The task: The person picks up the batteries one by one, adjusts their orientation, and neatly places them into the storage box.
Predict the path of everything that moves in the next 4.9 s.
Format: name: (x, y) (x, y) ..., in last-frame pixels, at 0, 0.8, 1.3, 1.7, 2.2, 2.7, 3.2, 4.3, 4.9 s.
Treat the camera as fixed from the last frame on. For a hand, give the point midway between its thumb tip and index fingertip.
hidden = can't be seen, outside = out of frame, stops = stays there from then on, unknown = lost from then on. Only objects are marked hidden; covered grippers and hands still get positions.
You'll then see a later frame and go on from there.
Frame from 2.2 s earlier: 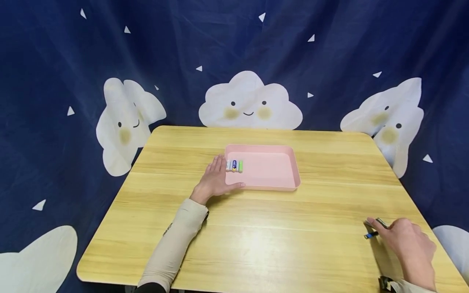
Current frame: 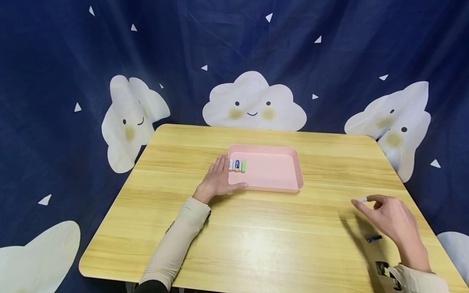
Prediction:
white battery: (363, 200) (328, 176) (308, 167) (292, 164) (275, 160) (263, 160) (255, 163) (248, 166) (247, 166)
right hand: (360, 203) (327, 178) (307, 170) (291, 165) (274, 161) (262, 162) (253, 164) (244, 169) (243, 170)

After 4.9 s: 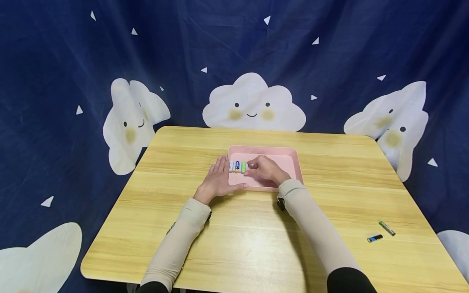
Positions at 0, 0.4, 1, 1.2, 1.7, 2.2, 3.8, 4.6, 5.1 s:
blue and black battery: (375, 238) (375, 238) (375, 238) (375, 238) (375, 238) (375, 238) hidden (345, 204) (321, 187)
right hand: (243, 171) (248, 164) (269, 163) (282, 166) (327, 176) (368, 208) unknown

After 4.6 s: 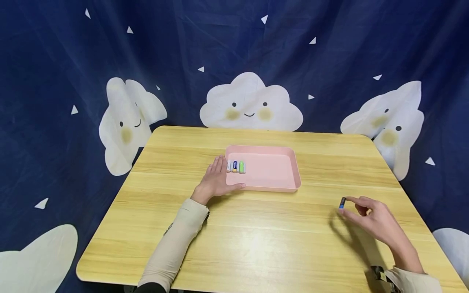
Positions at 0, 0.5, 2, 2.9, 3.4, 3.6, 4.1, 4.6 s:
blue and black battery: (342, 203) (319, 186) (262, 162) (251, 164) (249, 167) stops
right hand: (342, 207) (318, 189) (262, 164) (249, 167) (248, 168) stops

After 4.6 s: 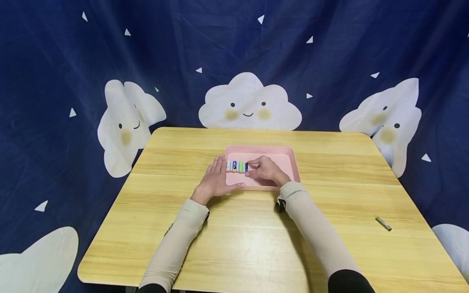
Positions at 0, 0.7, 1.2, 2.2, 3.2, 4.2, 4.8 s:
dark green and silver battery: (383, 223) (383, 223) (383, 223) (383, 223) (383, 223) hidden (356, 192)
right hand: (245, 169) (256, 161) (285, 162) (361, 186) (387, 215) unknown

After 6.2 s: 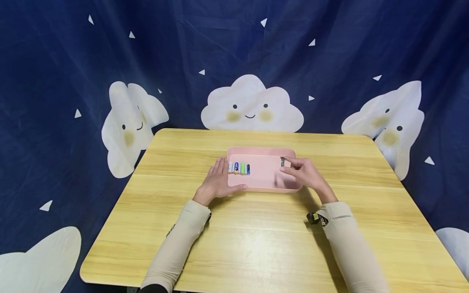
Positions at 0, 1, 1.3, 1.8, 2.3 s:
dark green and silver battery: (283, 162) (259, 165) (255, 168) (253, 168) (252, 169)
right hand: (281, 164) (256, 168) (253, 170) (250, 171) (248, 171)

